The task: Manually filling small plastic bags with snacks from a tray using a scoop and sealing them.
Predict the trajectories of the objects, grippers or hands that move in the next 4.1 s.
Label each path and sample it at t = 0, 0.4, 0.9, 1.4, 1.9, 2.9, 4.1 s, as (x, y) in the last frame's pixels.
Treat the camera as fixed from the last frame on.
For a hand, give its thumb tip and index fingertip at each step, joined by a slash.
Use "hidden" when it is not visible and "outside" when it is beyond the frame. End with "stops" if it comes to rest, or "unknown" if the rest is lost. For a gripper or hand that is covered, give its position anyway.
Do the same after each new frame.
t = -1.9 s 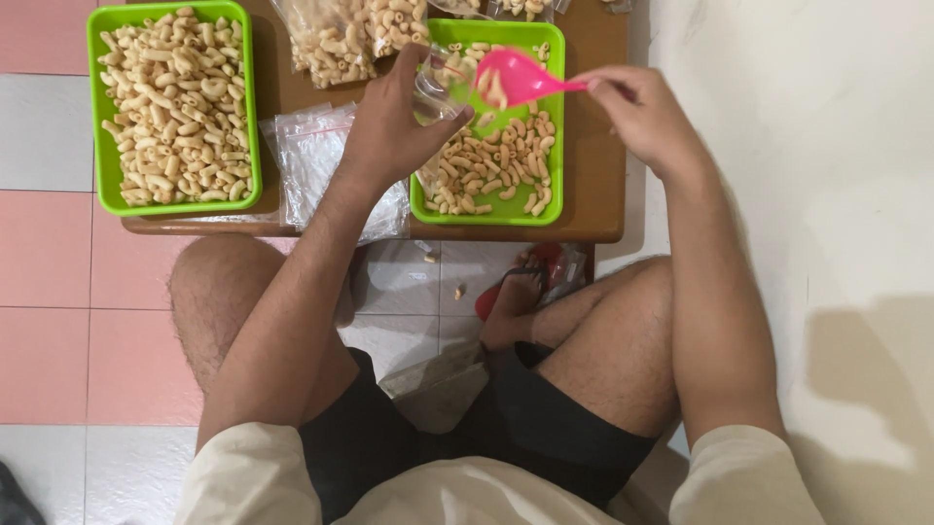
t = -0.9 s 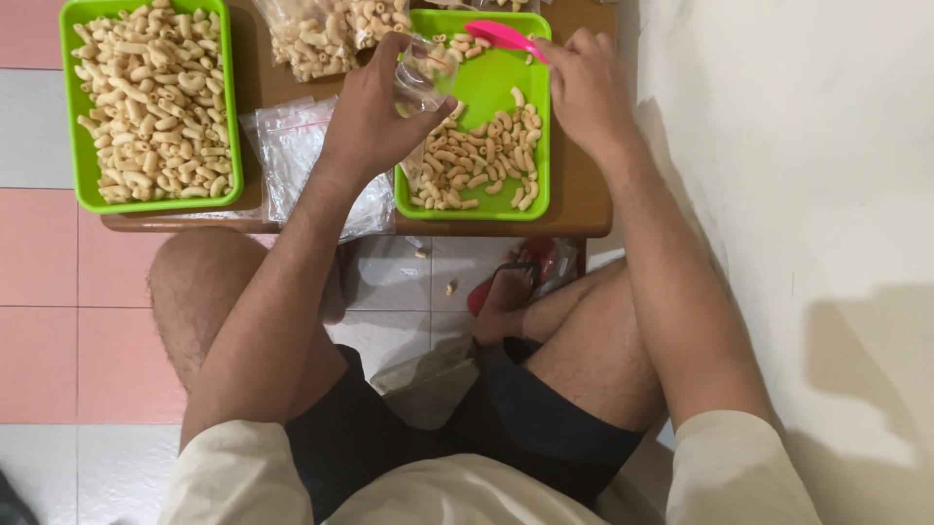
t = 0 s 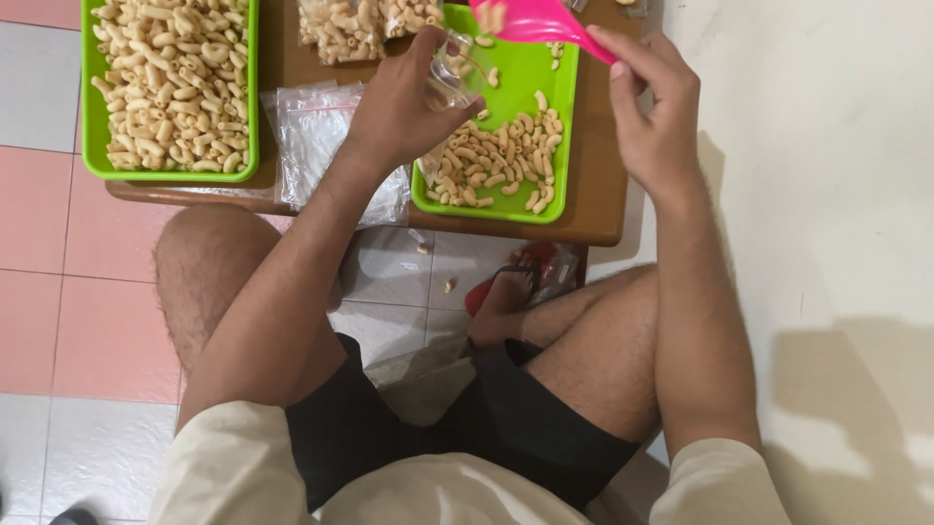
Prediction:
pink plastic scoop: (540, 17) (562, 27) (517, 119) (536, 22) (551, 70) (564, 18) (482, 143)
small clear zip bag: (452, 85) (448, 75) (451, 76) (458, 79) (460, 51) (465, 80) (394, 33)
left hand: (484, 108)/(450, 55) (478, 98)/(447, 46) (476, 98)/(448, 43) (486, 97)/(457, 39) (490, 68)/(460, 26) (497, 101)/(469, 49) (427, 1)/outside
right hand: (612, 59)/(597, 24) (611, 59)/(601, 29) (575, 101)/(557, 108) (623, 65)/(603, 34) (606, 87)/(587, 70) (651, 57)/(625, 27) (540, 139)/(523, 131)

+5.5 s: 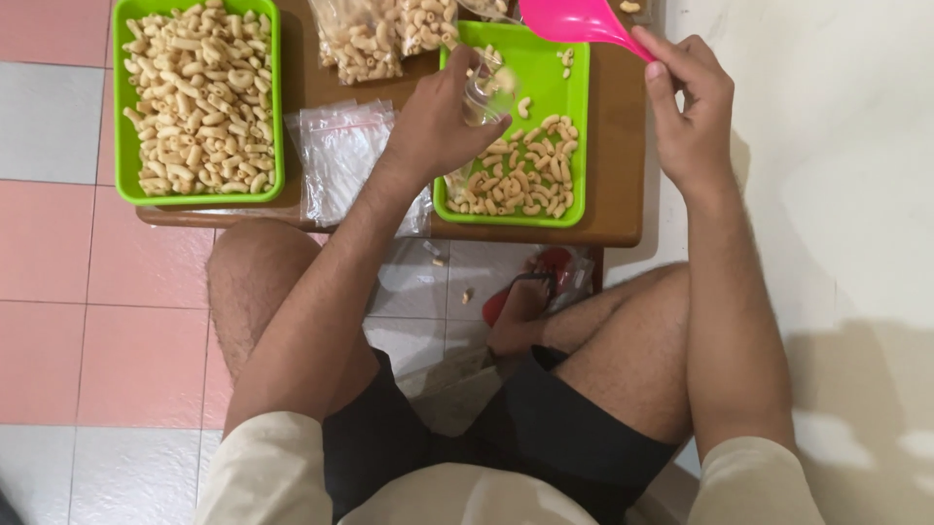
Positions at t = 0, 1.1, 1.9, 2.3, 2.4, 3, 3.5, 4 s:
pink plastic scoop: (581, 19) (561, 35) (481, 116) (529, 69) (527, 62) (563, 59) (548, 82) (560, 24)
small clear zip bag: (486, 102) (475, 93) (433, 48) (421, 57) (423, 53) (442, 66) (460, 75) (479, 96)
left hand: (508, 123)/(480, 72) (501, 108)/(466, 61) (468, 37)/outside (457, 32)/(416, 2) (460, 33)/outside (479, 57)/outside (490, 90)/(451, 50) (508, 108)/(473, 69)
right hand: (652, 62)/(641, 27) (635, 73)/(611, 50) (533, 133)/(514, 114) (571, 98)/(560, 73) (567, 97)/(556, 65) (606, 89)/(594, 62) (618, 87)/(591, 75) (638, 67)/(625, 29)

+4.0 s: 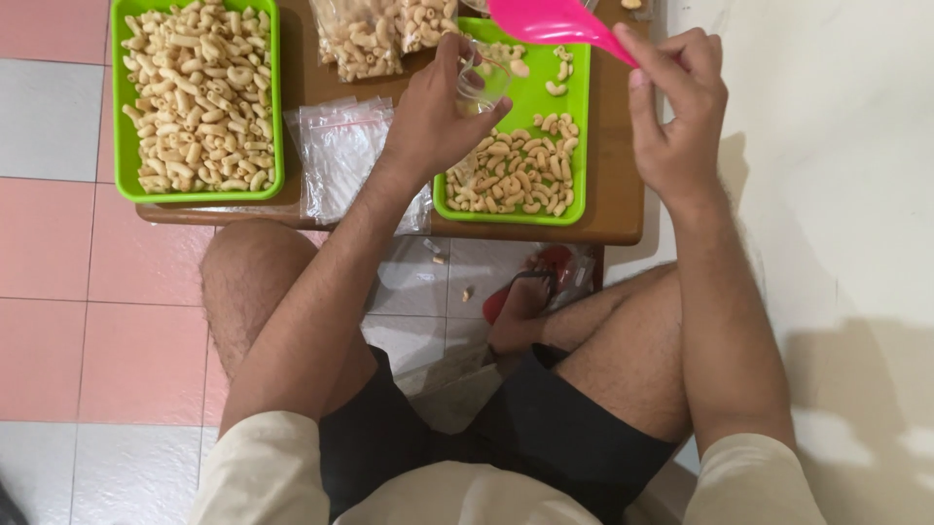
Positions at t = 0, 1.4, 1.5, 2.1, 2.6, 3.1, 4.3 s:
pink plastic scoop: (560, 20) (550, 24) (562, 14) (521, 66) (550, 69) (576, 21) (554, 78)
small clear zip bag: (479, 93) (477, 98) (478, 94) (459, 83) (461, 97) (475, 102) (471, 112)
left hand: (509, 105)/(473, 66) (505, 113)/(474, 67) (506, 109)/(475, 65) (487, 92)/(448, 60) (491, 108)/(456, 66) (503, 114)/(470, 67) (499, 130)/(469, 84)
right hand: (639, 64)/(626, 25) (632, 62)/(626, 27) (639, 59)/(635, 24) (571, 82)/(557, 70) (621, 84)/(600, 71) (649, 60)/(635, 27) (630, 80)/(609, 75)

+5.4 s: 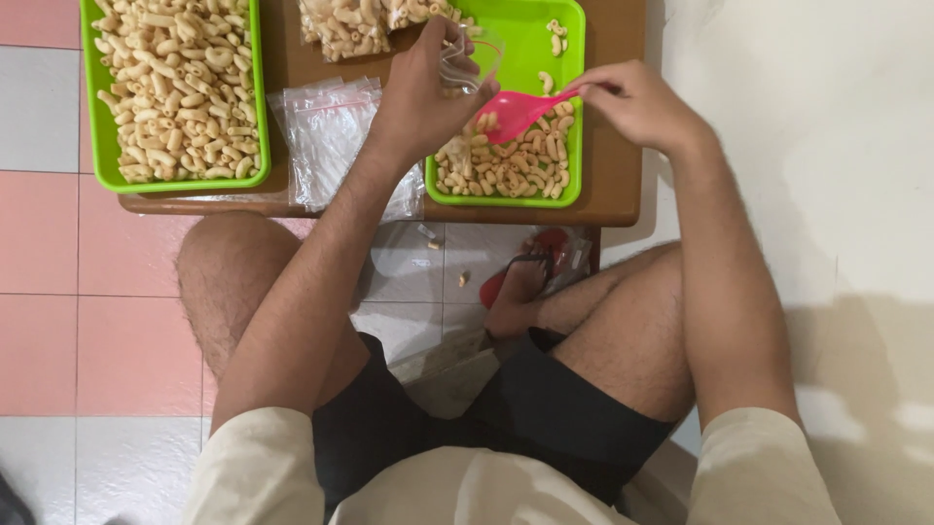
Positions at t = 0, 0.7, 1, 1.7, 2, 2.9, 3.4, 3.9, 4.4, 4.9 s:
pink plastic scoop: (520, 112) (556, 6) (510, 151) (501, 170) (504, 119) (524, 100) outside (577, 17) (510, 87) (551, 22)
small clear zip bag: (468, 79) (469, 78) (457, 54) (445, 49) (450, 51) (454, 70) (468, 76) (464, 71) (455, 67) (460, 74)
left hand: (497, 85)/(465, 54) (500, 88)/(463, 50) (484, 67)/(448, 31) (478, 58)/(439, 22) (478, 54)/(441, 19) (486, 83)/(449, 47) (491, 95)/(460, 51) (489, 83)/(455, 41) (487, 77)/(448, 42) (490, 84)/(455, 45)
right hand: (581, 88)/(564, 90) (635, 39)/(617, 7) (574, 142)/(552, 130) (552, 157)/(535, 143) (553, 118)/(544, 98) (584, 78)/(572, 85) (642, 29)/(627, 3) (629, 40)/(618, 16) (563, 86)/(546, 81) (635, 42)/(609, 28)

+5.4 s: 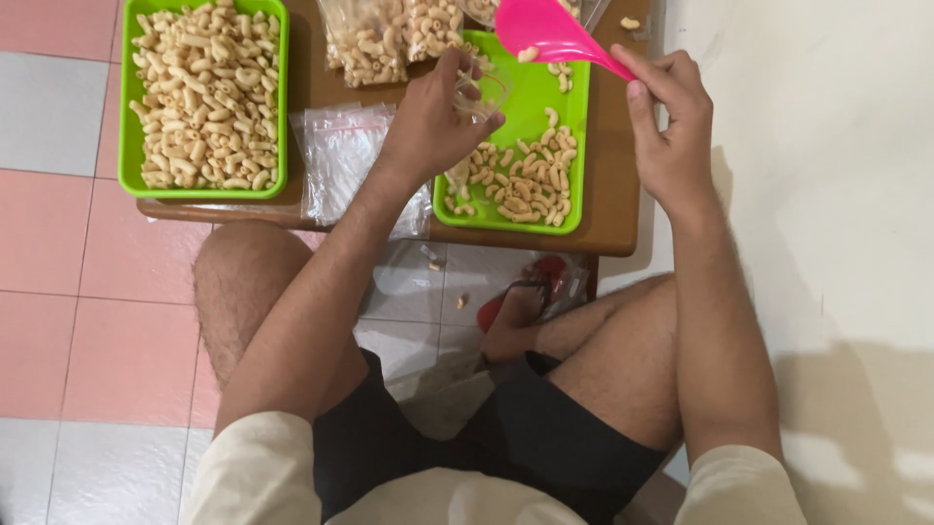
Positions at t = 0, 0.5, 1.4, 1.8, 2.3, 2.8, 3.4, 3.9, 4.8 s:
pink plastic scoop: (555, 32) (536, 39) (523, 115) (524, 110) (564, 71) (560, 48) (555, 65) (522, 119) (577, 37)
small clear zip bag: (477, 102) (480, 106) (443, 76) (471, 97) (472, 104) (478, 108) (466, 89) (466, 93) (476, 100)
left hand: (505, 117)/(473, 76) (504, 119)/(475, 81) (476, 76)/(439, 39) (500, 109)/(467, 73) (498, 114)/(471, 78) (504, 119)/(477, 80) (492, 98)/(465, 65) (494, 100)/(462, 67) (501, 114)/(475, 73)
right hand: (632, 80)/(620, 45) (619, 87)/(606, 50) (576, 126)/(562, 113) (573, 116)/(557, 106) (631, 83)/(608, 74) (637, 81)/(619, 50) (592, 93)/(586, 67) (576, 113)/(560, 109) (636, 79)/(623, 50)

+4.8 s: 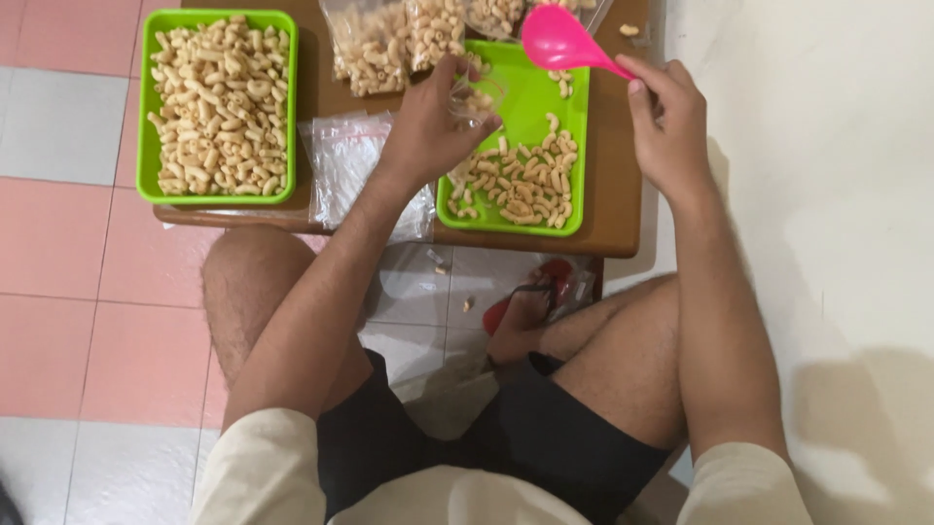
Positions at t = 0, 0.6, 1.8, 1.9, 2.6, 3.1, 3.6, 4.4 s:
pink plastic scoop: (569, 44) (541, 100) (573, 107) stops
small clear zip bag: (474, 106) (483, 99) (513, 95) (516, 100) (524, 103) (527, 110) stops
left hand: (499, 119)/(473, 81) (528, 120)/(481, 52) (515, 84)/(504, 62) (518, 88)/(508, 69) (527, 113)/(505, 83) (525, 123)/(505, 95) (523, 118)/(518, 101) (515, 117)/(500, 94)
right hand: (630, 83)/(617, 56) (490, 193)/(520, 95) (517, 132)/(507, 106) (521, 128)/(510, 102) (529, 120)/(521, 120) (527, 123)/(523, 110) (539, 113)/(527, 109) (535, 113)/(534, 100)

